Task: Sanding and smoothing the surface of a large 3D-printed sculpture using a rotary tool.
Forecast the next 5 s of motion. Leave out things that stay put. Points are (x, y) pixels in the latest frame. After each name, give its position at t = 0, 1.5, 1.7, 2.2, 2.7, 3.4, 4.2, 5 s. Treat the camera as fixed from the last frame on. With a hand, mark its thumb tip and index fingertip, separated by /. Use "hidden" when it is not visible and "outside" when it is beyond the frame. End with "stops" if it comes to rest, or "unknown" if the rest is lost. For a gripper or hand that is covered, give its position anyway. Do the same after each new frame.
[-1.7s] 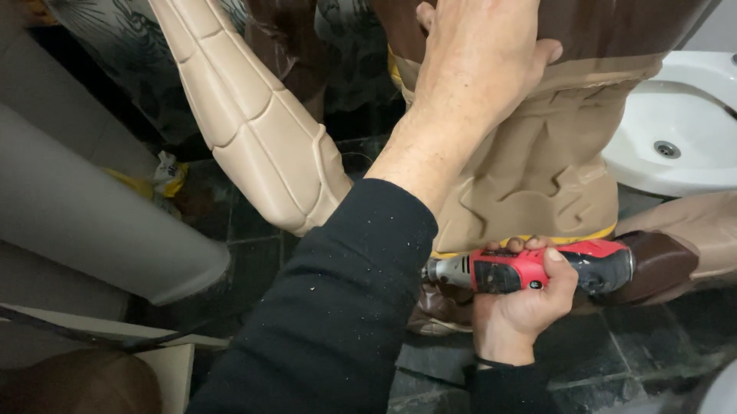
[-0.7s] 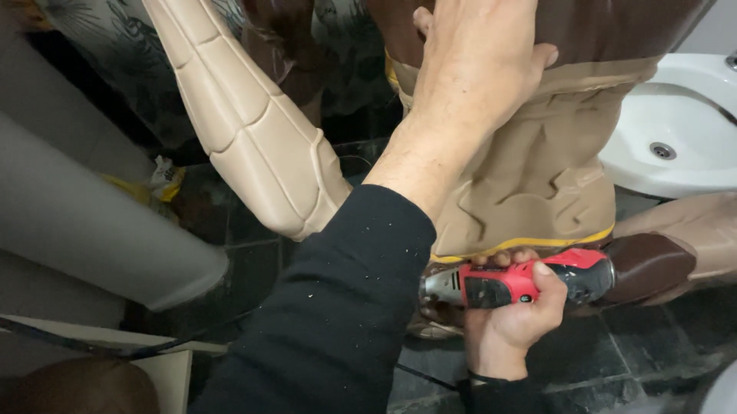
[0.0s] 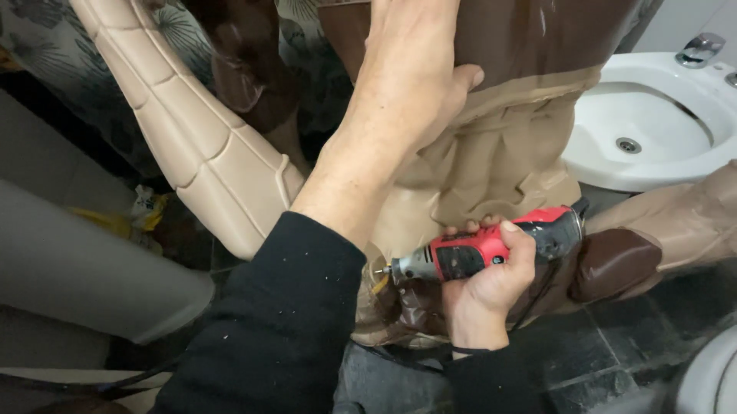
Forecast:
red and black rotary tool: (489, 247) (572, 269) (643, 261) (699, 205) (727, 178) (733, 172) (733, 167) (729, 157)
brown and tan sculpture torso with arms: (474, 184) (482, 170) (478, 170) (524, 154) (540, 142) (542, 138) (529, 144) (517, 144)
left hand: (474, 71)/outside (472, 64)/outside (481, 63)/outside (504, 58)/outside (502, 62)/outside stops
right hand: (511, 225)/(493, 224) (590, 264)/(577, 238) (724, 261)/(677, 232) outside outside outside outside outside

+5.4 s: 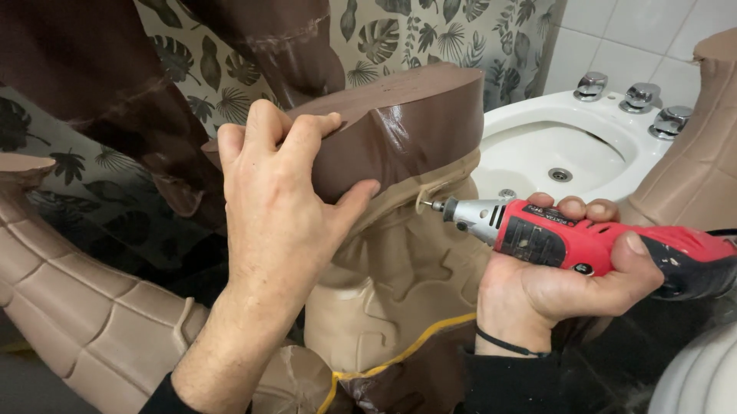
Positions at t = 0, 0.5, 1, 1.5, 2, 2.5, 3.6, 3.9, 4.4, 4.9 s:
red and black rotary tool: (585, 244) (603, 237) (578, 248) (542, 256) (538, 264) (529, 267) (524, 261) (510, 260) (484, 272) (538, 246)
brown and tan sculpture torso with arms: (394, 267) (399, 265) (391, 270) (380, 274) (373, 281) (369, 280) (373, 281) (374, 280) (374, 280) (388, 262)
right hand: (638, 238)/(605, 220) (671, 233)/(635, 214) (630, 242)/(596, 223) (588, 252)/(553, 234) (588, 260)/(551, 243) (581, 268)/(543, 248) (579, 258)/(547, 245) (563, 260)/(530, 250) (535, 270)/(508, 257) (597, 255)/(560, 240)

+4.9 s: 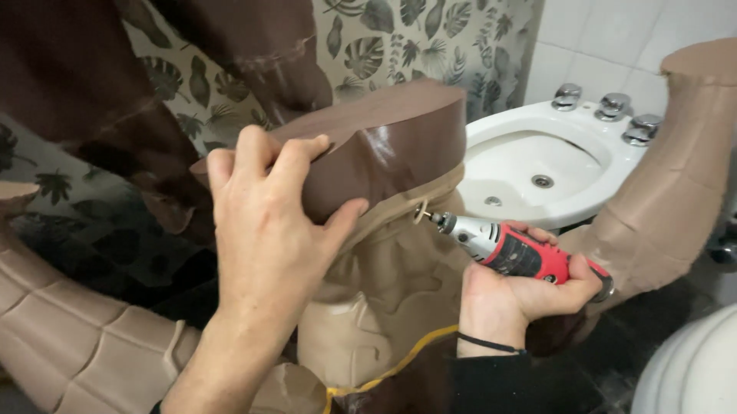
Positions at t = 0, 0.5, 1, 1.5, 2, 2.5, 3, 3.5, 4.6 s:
red and black rotary tool: (527, 254) (583, 248) (601, 195) (605, 199) (595, 206) (582, 219) (551, 228) (515, 241) (484, 273)
brown and tan sculpture torso with arms: (380, 282) (394, 273) (411, 274) (413, 274) (411, 277) (408, 274) (404, 274) (395, 274) (382, 261)
right hand: (584, 261)/(549, 248) (655, 255)/(620, 239) (644, 173)/(625, 175) (649, 180)/(625, 181) (640, 187)/(612, 186) (626, 204)/(601, 199) (592, 215)/(570, 208) (556, 226)/(532, 218) (515, 259)/(518, 235)

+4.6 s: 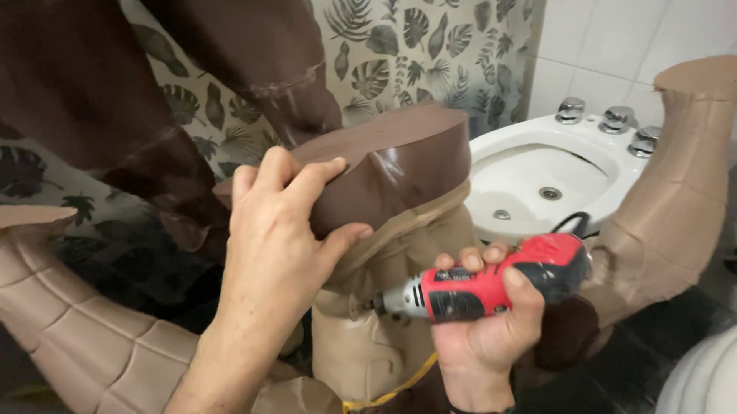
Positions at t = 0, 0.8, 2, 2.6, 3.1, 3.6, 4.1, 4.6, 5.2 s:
red and black rotary tool: (484, 287) (279, 406) (281, 399) (291, 400) (302, 399) (317, 400) (345, 397) (377, 388) (322, 392)
brown and tan sculpture torso with arms: (386, 276) (364, 312) (363, 320) (362, 318) (364, 315) (363, 310) (366, 313) (370, 311) (361, 316)
left hand: (357, 237)/(333, 163) (345, 263)/(355, 189) (324, 273)/(362, 211) (323, 274)/(359, 212) (321, 271)/(359, 212) (323, 273)/(359, 213) (325, 275)/(361, 214) stops
right hand: (512, 274)/(516, 251) outside outside outside outside outside outside outside outside

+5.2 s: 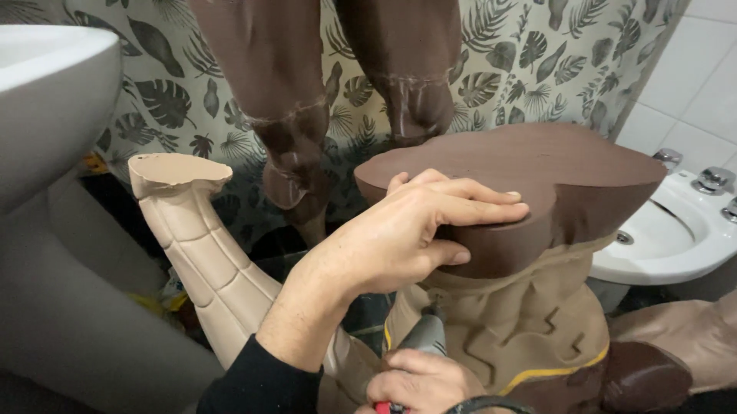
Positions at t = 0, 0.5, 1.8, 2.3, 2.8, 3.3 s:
red and black rotary tool: (409, 373) (382, 372) (422, 382) (429, 382) (442, 380) (420, 376)
right hand: (382, 404)/(369, 402) (355, 412)/(351, 403) outside/(392, 411) outside outside/(415, 411) outside

